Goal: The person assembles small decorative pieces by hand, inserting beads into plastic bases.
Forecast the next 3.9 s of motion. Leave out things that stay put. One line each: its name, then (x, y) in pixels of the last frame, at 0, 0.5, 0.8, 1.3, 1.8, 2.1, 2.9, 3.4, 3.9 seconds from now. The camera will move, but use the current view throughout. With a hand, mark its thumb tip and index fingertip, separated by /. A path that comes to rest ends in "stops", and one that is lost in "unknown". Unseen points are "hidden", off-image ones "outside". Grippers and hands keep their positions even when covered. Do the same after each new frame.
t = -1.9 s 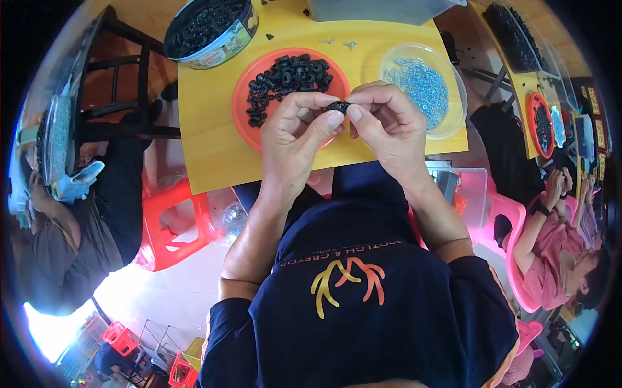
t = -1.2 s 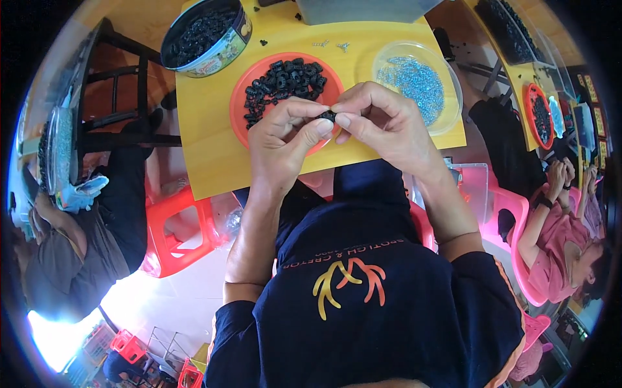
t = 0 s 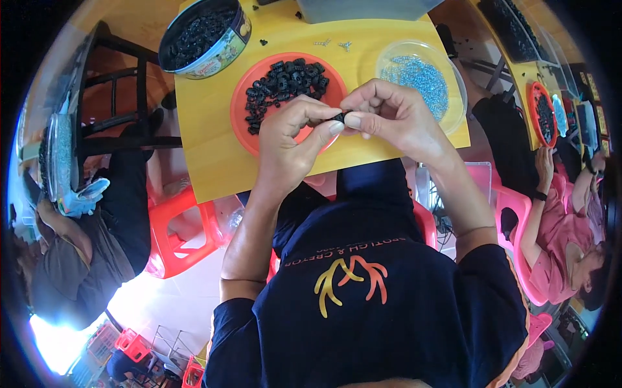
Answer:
black plastic toggle assembly: (339, 117) (344, 130) (340, 127) (338, 126) (313, 103) (329, 111) (347, 124) hidden hidden
left hand: (336, 125)/(333, 114) (336, 135)/(337, 125) (331, 133)/(332, 124) (329, 131)/(328, 123) (311, 111)/(307, 100) (322, 119)/(318, 105) (344, 132)/(346, 117) (275, 82)/(272, 69) (204, 60)/(197, 49)
right hand: (353, 115)/(349, 109) (357, 134)/(372, 125) (352, 135)/(364, 122) (358, 126)/(355, 120) (328, 103)/(325, 102) (342, 98)/(318, 107) (361, 103)/(343, 128) (354, 102)/(323, 115) (420, 76)/(420, 72)

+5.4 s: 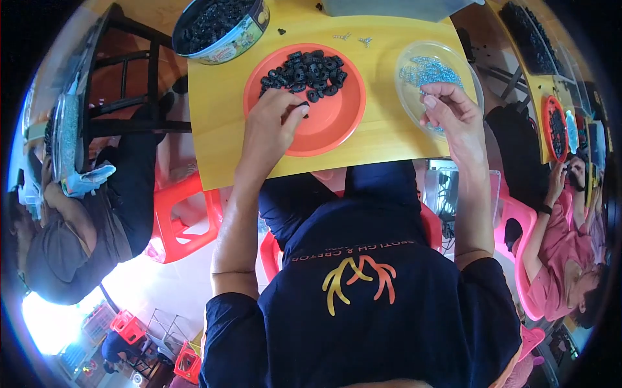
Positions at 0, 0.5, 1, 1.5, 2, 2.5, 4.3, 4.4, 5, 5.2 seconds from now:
black hollow plastic base: (304, 106) (332, 107) (335, 100) (346, 137) (332, 149) (322, 140) (295, 149) (295, 150) (303, 139) (312, 128)
small metal spring: (423, 92) (361, 107) (346, 111) (351, 132) hidden hidden (298, 148) (297, 148) (304, 136) (313, 126)
small black plastic plunger: hidden hidden hidden hidden (300, 117) (300, 117) (300, 117) (301, 117) (302, 101) (332, 103)
left hand: (302, 111)/(300, 106) (329, 116)/(330, 96) (328, 102)/(334, 85) (337, 138)/(338, 122) (325, 150)/(327, 138) (316, 146)/(315, 133) (291, 156)/(292, 140) (290, 156)/(291, 140) (300, 147)/(300, 131) (308, 138)/(308, 122)
right hand: (427, 102)/(423, 90) (374, 115)/(366, 102) (358, 120)/(352, 106) (363, 130)/(363, 123) (346, 147)/(351, 140) (337, 144)/(339, 134) (313, 119)/(313, 110) (311, 120)/(311, 110) (318, 108)/(312, 99) (341, 101)/(328, 98)

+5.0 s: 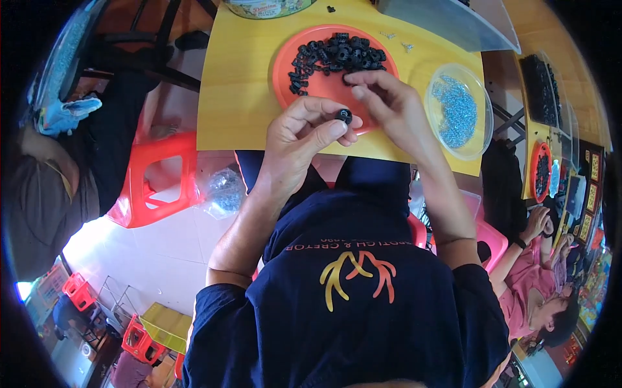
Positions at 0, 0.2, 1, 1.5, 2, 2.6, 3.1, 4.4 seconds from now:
black hollow plastic base: (343, 116) (357, 108) (394, 101) (394, 100) (392, 99) (399, 102) (397, 105) (395, 122)
small metal spring: (345, 113) (359, 106) hidden hidden hidden hidden hidden hidden
small black plastic plunger: (347, 80) (386, 91) (412, 102) (412, 101) (407, 101) (412, 104) (410, 108) hidden
left hand: (338, 123)/(341, 107) (352, 116)/(354, 101) (391, 111)/(389, 96) (392, 108)/(391, 93) (391, 106)/(390, 94) (395, 108)/(396, 97) (395, 111)/(393, 100) (390, 128)/(390, 118)
right hand: (359, 92)/(353, 82) (393, 92)/(379, 85) (421, 106)/(414, 91) (419, 108)/(413, 92) (407, 112)/(408, 99) (415, 114)/(418, 104) (413, 116)/(415, 108) (407, 129)/(412, 130)

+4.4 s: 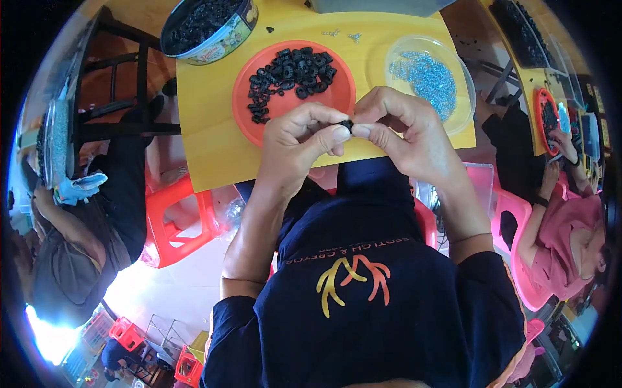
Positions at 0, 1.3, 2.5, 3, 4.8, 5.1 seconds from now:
black hollow plastic base: (346, 125) (338, 113) (343, 109) (344, 115) (344, 105) (345, 105)
left hand: (343, 132)/(343, 122) (335, 118)/(336, 107) (339, 114)/(341, 100) (341, 121)/(340, 108) (340, 111)/(337, 97) (340, 113)/(337, 99)
right hand: (358, 128)/(366, 127) (353, 118)/(356, 114) (363, 116)/(363, 106) (360, 120)/(363, 118) (368, 111)/(364, 93) (369, 115)/(366, 97)

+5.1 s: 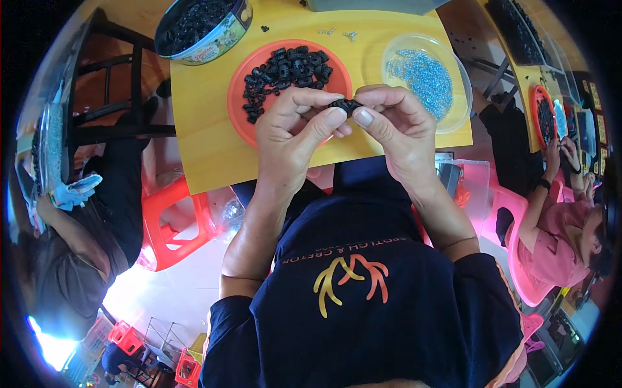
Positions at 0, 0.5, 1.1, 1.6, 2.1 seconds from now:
small black plastic plunger: (354, 105) (378, 101) (392, 97) (369, 103) (356, 103)
right hand: (366, 115)/(362, 97) (393, 109)/(380, 89) (406, 106)/(393, 86) (383, 114)/(369, 91) (367, 110)/(361, 95)

